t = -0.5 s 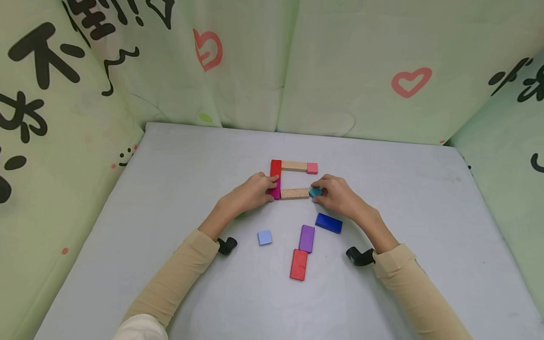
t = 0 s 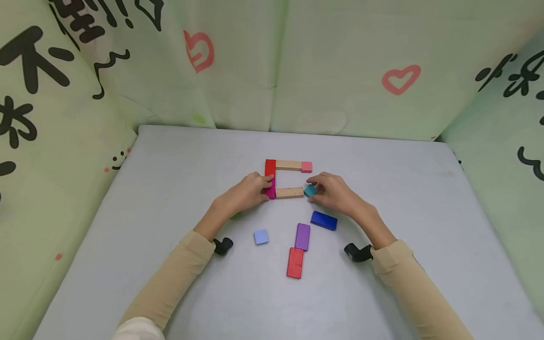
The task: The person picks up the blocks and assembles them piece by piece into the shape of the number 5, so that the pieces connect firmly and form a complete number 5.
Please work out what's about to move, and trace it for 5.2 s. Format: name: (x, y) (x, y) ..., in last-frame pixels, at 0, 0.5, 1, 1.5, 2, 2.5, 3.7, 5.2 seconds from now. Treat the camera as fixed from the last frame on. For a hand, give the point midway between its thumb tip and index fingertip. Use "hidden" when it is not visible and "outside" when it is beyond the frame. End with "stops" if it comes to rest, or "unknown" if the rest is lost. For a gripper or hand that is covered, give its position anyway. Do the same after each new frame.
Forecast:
dark blue rectangular block: (324, 220) (324, 220) (323, 221) (320, 225) (317, 223) (316, 212) stops
left hand: (279, 192) (278, 192) (279, 192) (279, 192) (279, 192) (279, 192) (279, 192) (314, 232)
right hand: (316, 191) (325, 204) (328, 216) (327, 223) (326, 222) (325, 213) (324, 209) (324, 207)

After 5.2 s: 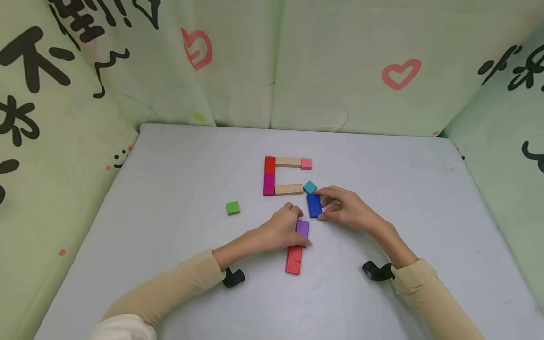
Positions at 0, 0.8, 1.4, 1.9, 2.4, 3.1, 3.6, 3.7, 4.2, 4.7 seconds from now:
left hand: (313, 229) (311, 230) (311, 225) (310, 226) (309, 226) (310, 226) (309, 227) (307, 230) (305, 255) (306, 256)

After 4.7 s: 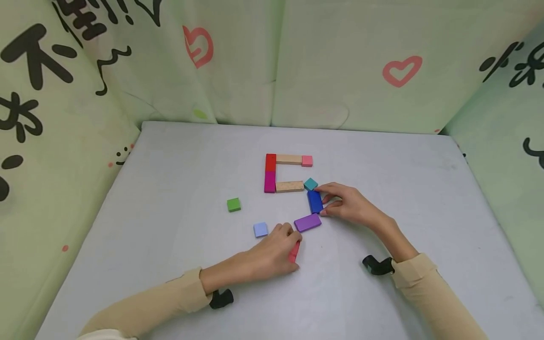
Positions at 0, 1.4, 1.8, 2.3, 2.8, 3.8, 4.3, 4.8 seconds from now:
red rectangular block: (294, 252) (284, 229) (286, 228) (289, 230) (290, 228) (285, 229) stops
left hand: (307, 252) (289, 229) (293, 227) (297, 229) (297, 227) (269, 229) (268, 224) (274, 221)

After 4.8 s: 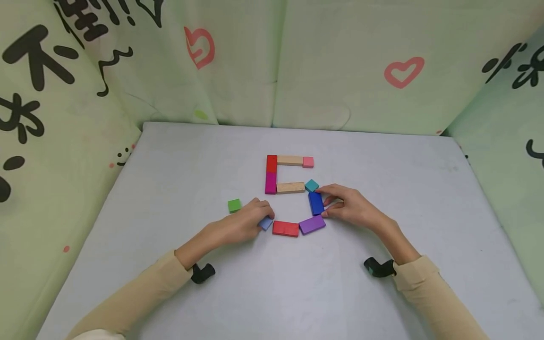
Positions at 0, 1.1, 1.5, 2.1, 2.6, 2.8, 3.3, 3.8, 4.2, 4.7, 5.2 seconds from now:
green square block: (235, 205) (235, 205) (235, 205) (235, 205) (235, 205) (235, 205) (234, 206) (243, 206) (254, 207) (260, 211) (258, 216)
left hand: (275, 223) (276, 224) (277, 224) (270, 217) (256, 206) (251, 205) (245, 206) (253, 205) (264, 208) (272, 214) (270, 220)

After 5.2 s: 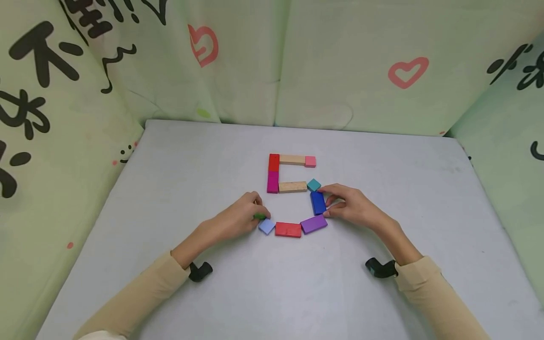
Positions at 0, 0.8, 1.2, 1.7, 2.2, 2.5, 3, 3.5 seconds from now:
left hand: (271, 219) (290, 229) (291, 231) (301, 230) (316, 229) (304, 232) (292, 232) (279, 228)

